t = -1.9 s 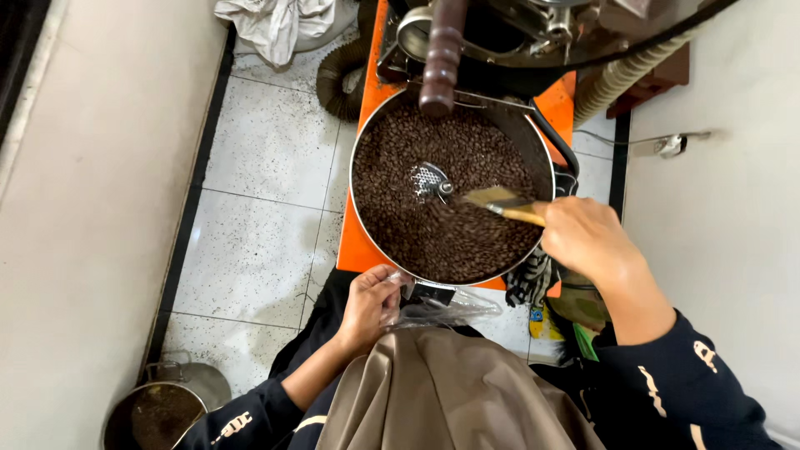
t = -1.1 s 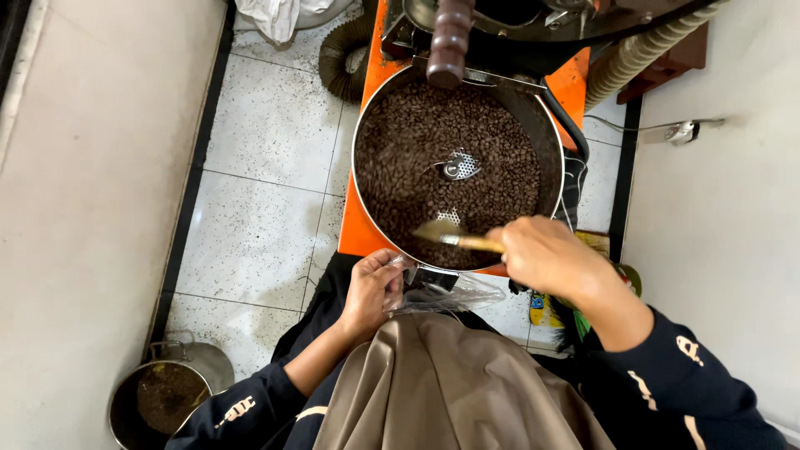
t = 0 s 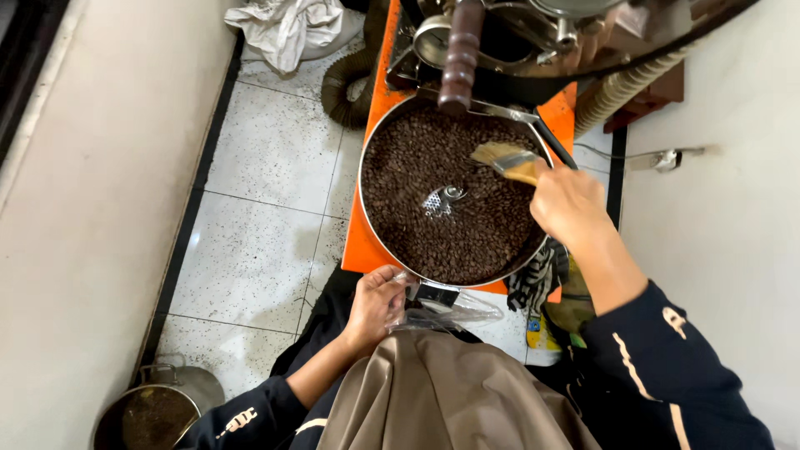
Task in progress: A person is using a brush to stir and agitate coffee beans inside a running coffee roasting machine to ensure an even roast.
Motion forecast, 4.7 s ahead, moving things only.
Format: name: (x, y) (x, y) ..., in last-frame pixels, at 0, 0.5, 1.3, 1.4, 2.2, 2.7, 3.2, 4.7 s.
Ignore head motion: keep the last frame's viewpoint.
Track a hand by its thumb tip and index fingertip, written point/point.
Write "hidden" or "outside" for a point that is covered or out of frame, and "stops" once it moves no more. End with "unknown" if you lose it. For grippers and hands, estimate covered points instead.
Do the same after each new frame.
wooden-handled paintbrush: (514, 164) (490, 246) (441, 207) (432, 166) (490, 234) (469, 255) (465, 251) (484, 242)
right hand: (545, 189)/(537, 169) (539, 275)/(533, 271) (496, 221)/(467, 200) (483, 188)/(460, 172) (532, 265)/(532, 276) (514, 275)/(516, 286) (511, 261)/(516, 272) (530, 256)/(516, 258)

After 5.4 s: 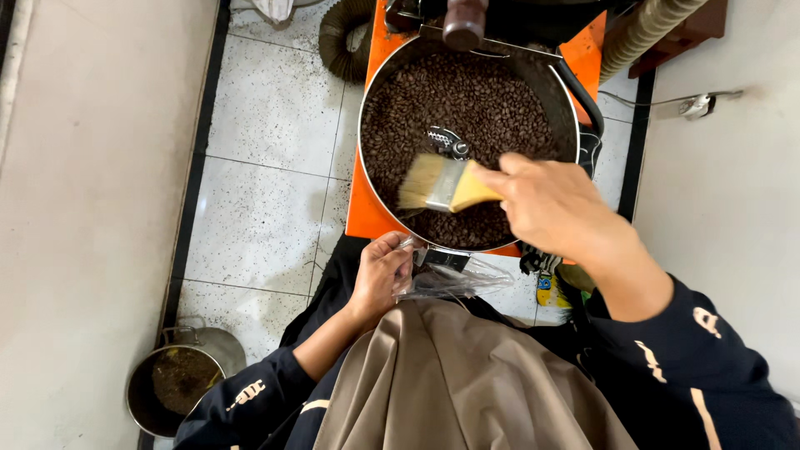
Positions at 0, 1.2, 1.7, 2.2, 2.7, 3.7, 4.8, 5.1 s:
wooden-handled paintbrush: (448, 185) (493, 203) (470, 216) (438, 175) (507, 96) (476, 214) (514, 101) (517, 157)
right hand: (504, 200)/(476, 183) (542, 218)/(542, 231) (526, 217)/(521, 223) (497, 184)/(463, 169) (542, 125)/(532, 112) (527, 219)/(518, 225) (549, 122)/(542, 117) (573, 179)/(570, 187)

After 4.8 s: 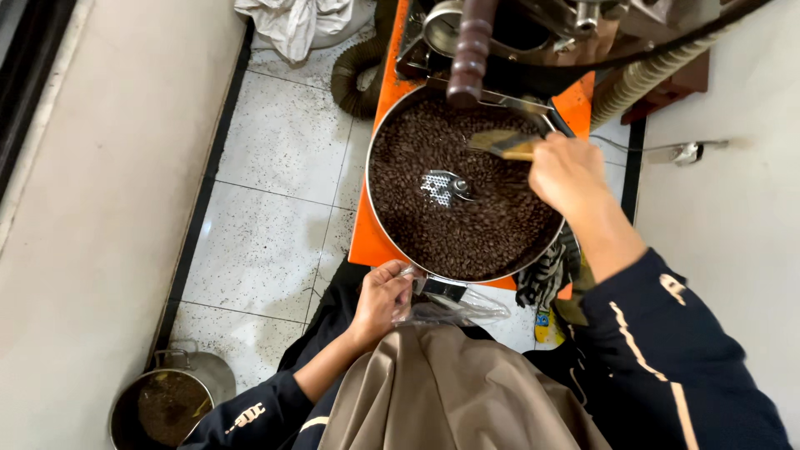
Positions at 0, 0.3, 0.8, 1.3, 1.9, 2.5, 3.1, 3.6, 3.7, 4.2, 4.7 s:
wooden-handled paintbrush: (510, 145) (513, 196) (469, 252) (463, 257) (430, 164) (522, 188) (472, 245) (471, 241) (463, 257) (425, 181) (509, 147)
right hand: (542, 165)/(536, 161) (564, 219)/(562, 226) (518, 261)/(509, 262) (515, 261)/(500, 255) (471, 174)/(458, 168) (571, 206)/(567, 218) (520, 265)/(509, 267) (518, 261)/(508, 257) (516, 264)/(505, 261) (472, 188)/(442, 172) (546, 165)/(546, 169)

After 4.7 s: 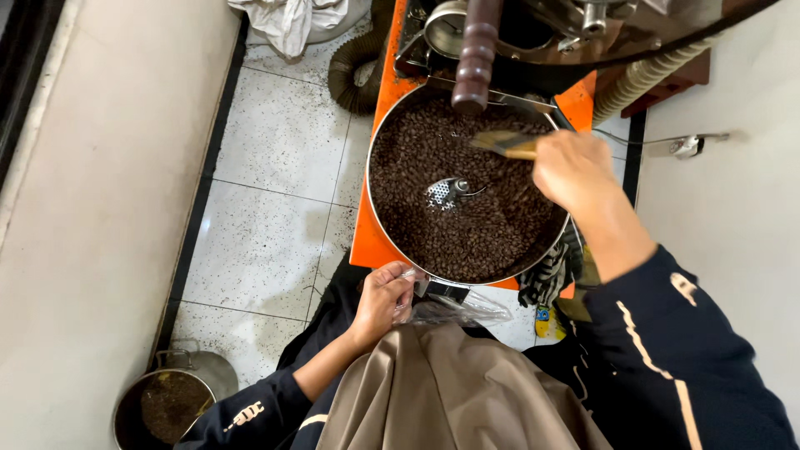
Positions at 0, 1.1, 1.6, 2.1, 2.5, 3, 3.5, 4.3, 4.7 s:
wooden-handled paintbrush: (510, 145) (466, 259) (444, 211) (467, 129) (532, 162) (504, 227) (462, 253) (444, 236) (461, 137)
right hand: (548, 163)/(547, 167) (520, 271)/(505, 262) (499, 234)/(472, 207) (503, 149)/(491, 133) (566, 186)/(570, 196) (561, 246)/(550, 258) (511, 265)/(501, 261) (503, 242)/(470, 225) (504, 154)/(492, 147)

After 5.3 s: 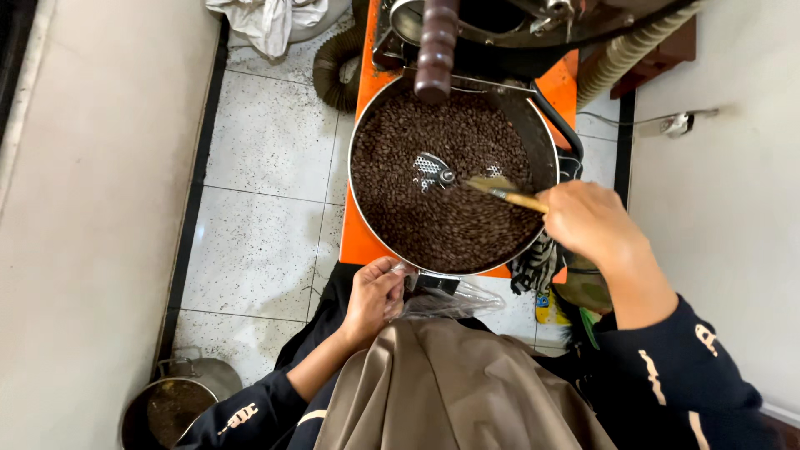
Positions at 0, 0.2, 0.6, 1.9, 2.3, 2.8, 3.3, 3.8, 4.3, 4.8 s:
wooden-handled paintbrush: (504, 193) (489, 215) (460, 246) (449, 127) (505, 173) (465, 227) (457, 248) (423, 206) (480, 123) (511, 194)
right hand: (556, 211)/(552, 221) (539, 234)/(532, 239) (505, 258)/(497, 259) (491, 144)/(473, 131) (551, 191)/(551, 203) (511, 242)/(499, 234) (507, 250)/(494, 242) (478, 216)/(445, 197) (514, 143)/(514, 140) (568, 211)/(565, 228)

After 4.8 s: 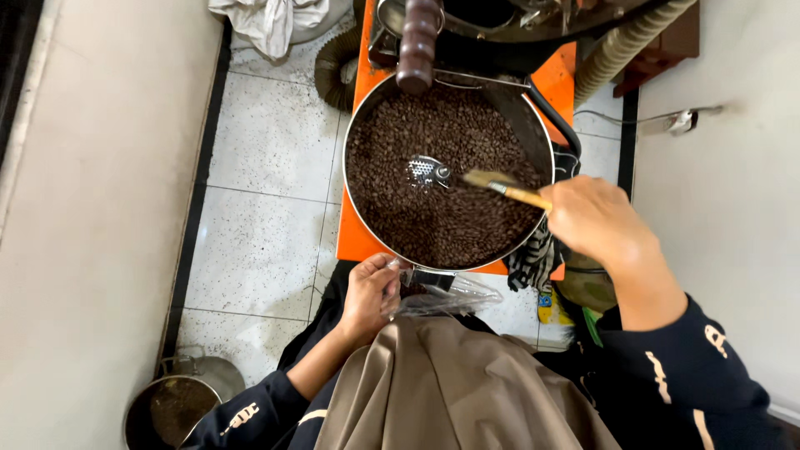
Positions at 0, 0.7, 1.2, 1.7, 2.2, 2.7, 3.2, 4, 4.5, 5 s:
wooden-handled paintbrush: (502, 188) (461, 238) (450, 234) (453, 112) (501, 203) (451, 232) (410, 206) (497, 199) (448, 234) (461, 236)
right hand: (559, 204)/(557, 222) (509, 239)/(502, 240) (497, 228)/(481, 226) (489, 141)/(483, 126) (544, 230)/(548, 228) (503, 241)/(499, 247) (467, 208)/(437, 193) (545, 220)/(544, 231) (485, 240)/(499, 252) (493, 243)/(511, 249)

